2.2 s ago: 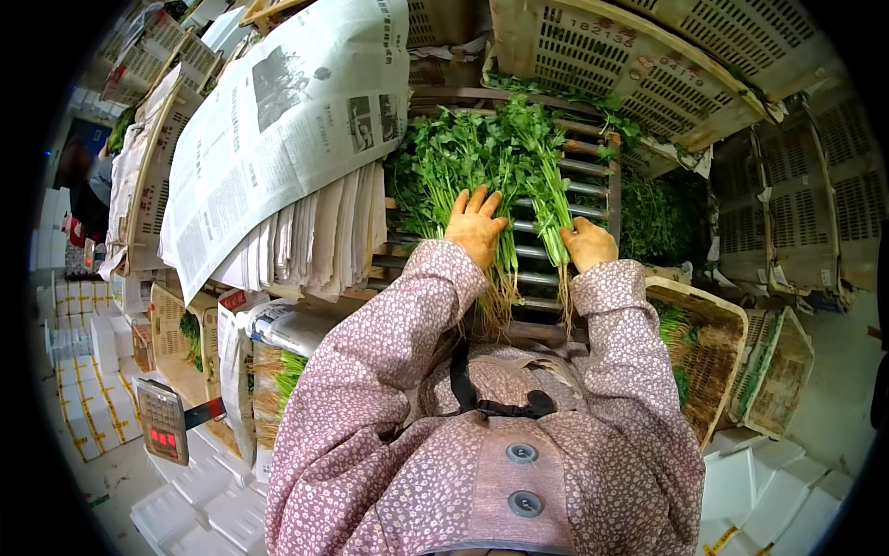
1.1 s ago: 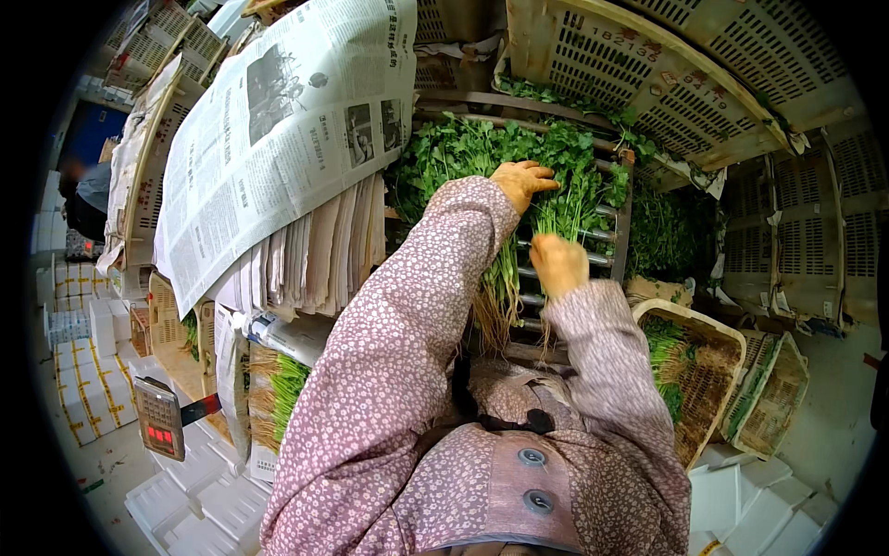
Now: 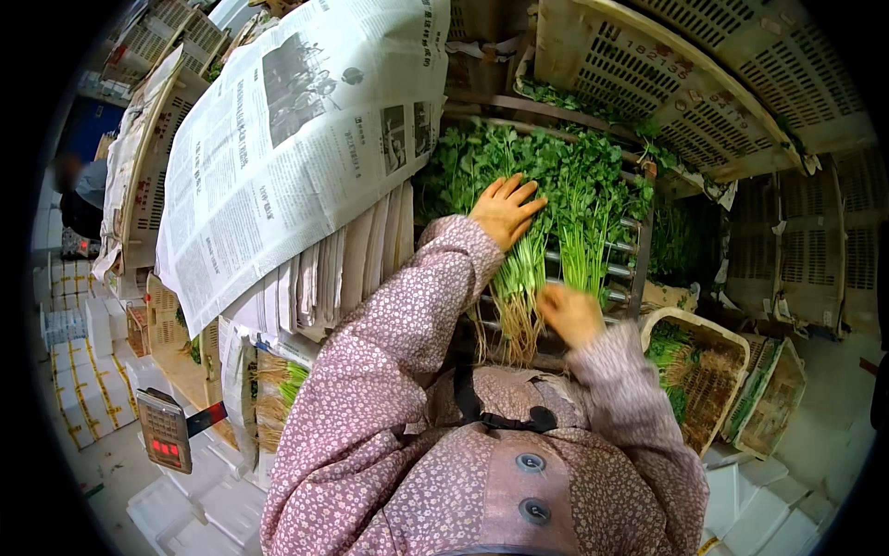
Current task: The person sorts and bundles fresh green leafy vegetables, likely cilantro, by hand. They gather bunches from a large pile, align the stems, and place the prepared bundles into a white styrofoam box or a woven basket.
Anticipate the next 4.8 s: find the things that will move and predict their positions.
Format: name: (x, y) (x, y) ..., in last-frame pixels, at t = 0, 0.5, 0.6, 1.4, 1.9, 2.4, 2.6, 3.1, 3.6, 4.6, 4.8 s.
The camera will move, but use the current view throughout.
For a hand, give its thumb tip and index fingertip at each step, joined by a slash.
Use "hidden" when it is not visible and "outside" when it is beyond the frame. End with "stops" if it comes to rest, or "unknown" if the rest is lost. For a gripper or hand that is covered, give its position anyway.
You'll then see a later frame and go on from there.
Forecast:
large bunch of cilantro: (542, 229) (542, 233) (543, 236) (540, 230) (517, 229) (524, 234) (526, 232) (539, 237) (544, 242) (553, 249) (545, 254)
right hand: (541, 299)/(545, 300) (521, 324)/(524, 319) (529, 327)/(532, 318) (528, 306)/(556, 300) (501, 332)/(513, 330) (553, 327)/(560, 328) (553, 336)/(556, 333) (560, 318)/(559, 319) (584, 291)/(587, 290) (583, 318)/(562, 330) (553, 334)/(531, 343)

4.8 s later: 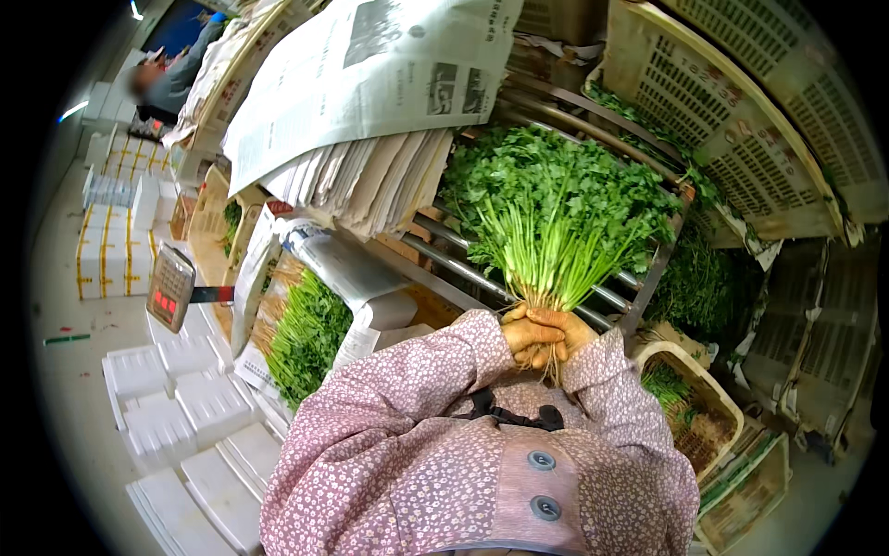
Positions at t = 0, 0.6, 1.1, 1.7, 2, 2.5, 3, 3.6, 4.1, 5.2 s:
large bunch of cilantro: (553, 234) (559, 233) (610, 196) (691, 82) (600, 200) (605, 215) (587, 213) (577, 209) stops
left hand: (557, 336)/(557, 357) (534, 281)/(534, 291) (457, 225)/(476, 242) (621, 180)/(650, 218) (589, 280)/(594, 291) (582, 288)/(598, 290) (552, 279)/(562, 285) (562, 295)/(567, 303) (572, 290)/(578, 303) (569, 291)/(567, 302)
right hand: (535, 307)/(514, 314) (539, 306)/(537, 304) (701, 248)/(688, 255) (762, 164)/(756, 195) (591, 263)/(583, 281) (595, 290)/(596, 291) (555, 287)/(551, 279) (602, 269)/(604, 287) (637, 240)/(641, 245) (582, 281)/(604, 262)

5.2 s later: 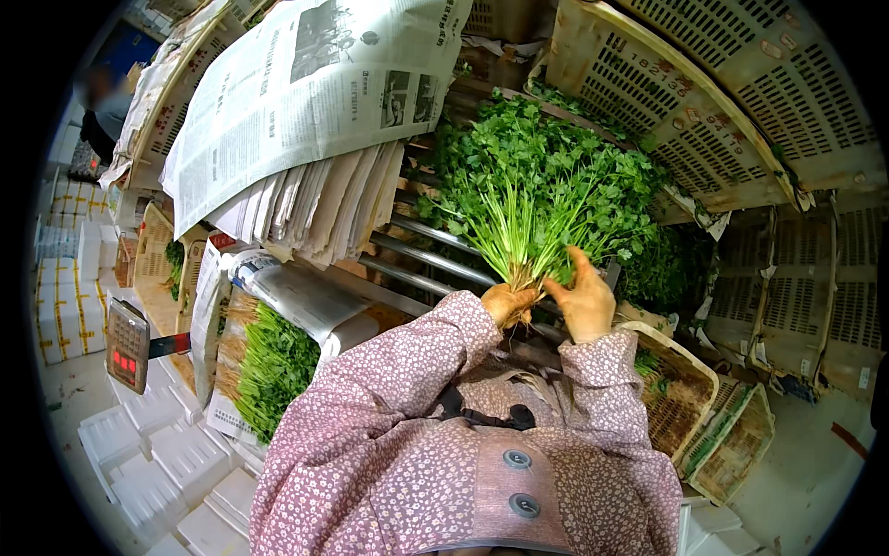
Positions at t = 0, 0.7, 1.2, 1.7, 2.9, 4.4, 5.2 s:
left hand: (537, 290)/(536, 300) (532, 288)/(535, 292) (527, 277)/(531, 292) (519, 281)/(524, 272) (517, 289)/(520, 276) stops
right hand: (550, 278)/(570, 256) (614, 244)/(640, 222) (579, 235)/(589, 222) (513, 337)/(514, 333) (525, 253)/(538, 232) (531, 294)/(533, 292) (528, 332)/(525, 322)

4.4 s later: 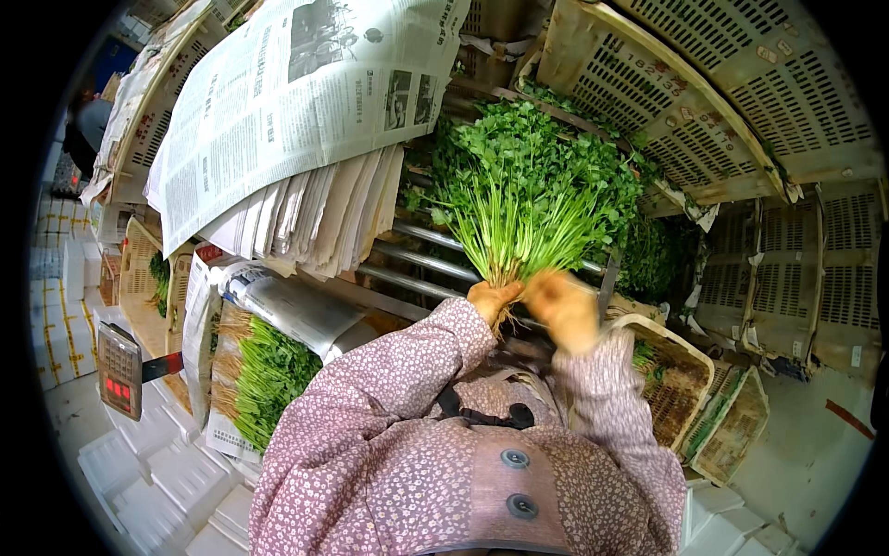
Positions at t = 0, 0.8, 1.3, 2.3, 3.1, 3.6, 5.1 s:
left hand: (516, 283)/(520, 282) (518, 284)/(520, 279) (506, 263)/(516, 281) (515, 289)/(520, 288) (533, 278)/(536, 294) (526, 324)/(538, 356) (519, 271)/(525, 275)
right hand: (534, 293)/(535, 291) (534, 331)/(530, 322) (526, 282)/(533, 276) (564, 334)/(554, 326) (541, 269)/(514, 297) (518, 269)/(505, 290) (546, 237)/(513, 242)

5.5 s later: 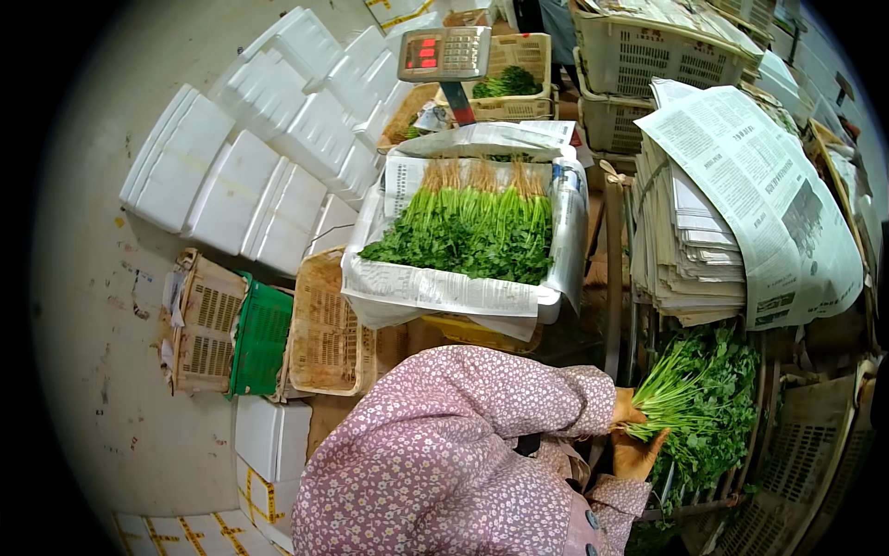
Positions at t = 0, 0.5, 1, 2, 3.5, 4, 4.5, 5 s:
large bunch of cilantro: (688, 400) (670, 405) (639, 436) (626, 432) (426, 229) (411, 226) stops
left hand: (646, 422)/(645, 417) (633, 450)/(627, 462) (630, 470)/(654, 450) (656, 424)/(646, 386) (428, 220)/(414, 225) (421, 223)/(409, 223) (420, 232)/(411, 229) (416, 203)/(405, 189)
right hand: (672, 431)/(655, 405) (651, 429)/(634, 397) (625, 480)/(600, 461) (663, 459)/(657, 457) (420, 214)/(443, 196) (407, 210)/(413, 194) (447, 103)/(443, 107) (848, 347)/(859, 342)

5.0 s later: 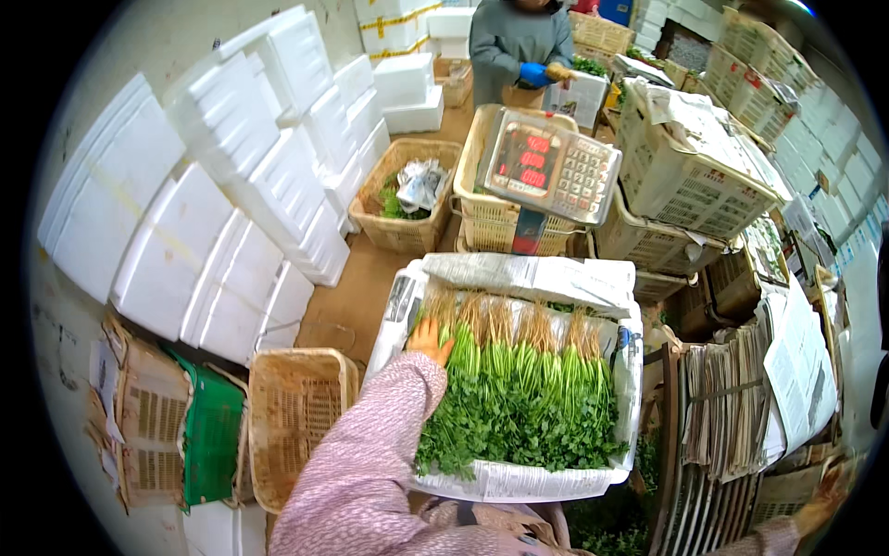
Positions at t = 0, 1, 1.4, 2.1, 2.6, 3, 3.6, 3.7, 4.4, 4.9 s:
left hand: (449, 339)/(432, 314) (676, 476)/(687, 467) outside outside outside (670, 553)/outside (667, 555)/outside outside outside outside
right hand: (823, 488)/(830, 481) outside outside outside outside outside outside outside outside outside

